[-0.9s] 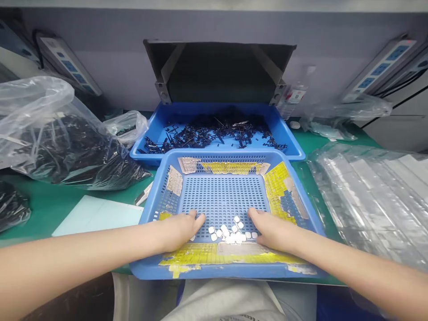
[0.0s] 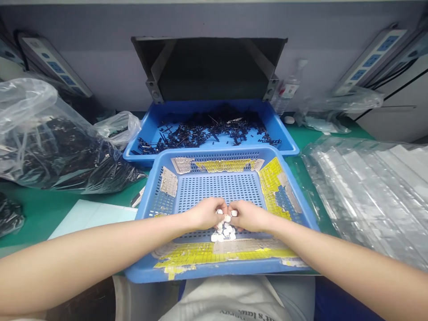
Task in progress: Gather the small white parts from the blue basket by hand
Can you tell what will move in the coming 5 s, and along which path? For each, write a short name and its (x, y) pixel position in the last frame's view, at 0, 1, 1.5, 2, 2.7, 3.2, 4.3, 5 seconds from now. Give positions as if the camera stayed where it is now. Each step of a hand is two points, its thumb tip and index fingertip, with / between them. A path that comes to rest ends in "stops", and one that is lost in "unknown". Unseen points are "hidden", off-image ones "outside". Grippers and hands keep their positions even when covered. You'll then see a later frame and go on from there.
handful of small white parts: (227, 216) (234, 199) (238, 203) (237, 200) (232, 212) (230, 217) (227, 213) (234, 207)
left hand: (222, 217)/(225, 215) (226, 189)/(230, 191) (223, 186)/(230, 184) (215, 205)/(216, 203) (225, 219)/(226, 209) (225, 219)/(228, 212) (212, 216)/(219, 208) (226, 204)/(233, 197)
right hand: (231, 223)/(229, 219) (236, 192)/(236, 193) (239, 180)/(231, 195) (242, 179)/(232, 191) (233, 188)/(239, 194) (236, 225)/(232, 209) (235, 216)/(231, 212) (226, 197)/(221, 205)

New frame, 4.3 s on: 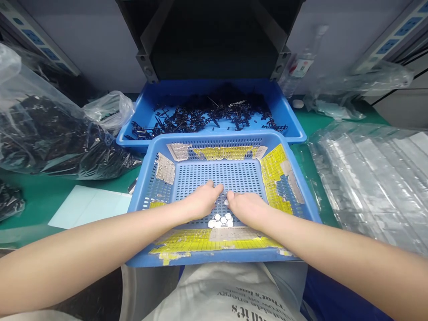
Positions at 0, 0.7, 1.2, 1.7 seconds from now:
handful of small white parts: (226, 202) (232, 196) (247, 176) (243, 183)
left hand: (210, 204)/(218, 197) (224, 193)/(231, 186) (226, 221)/(235, 215) (221, 208)/(230, 210)
right hand: (233, 204)/(230, 200) (225, 186)/(219, 193) (235, 164)/(240, 167) (234, 173)/(235, 172)

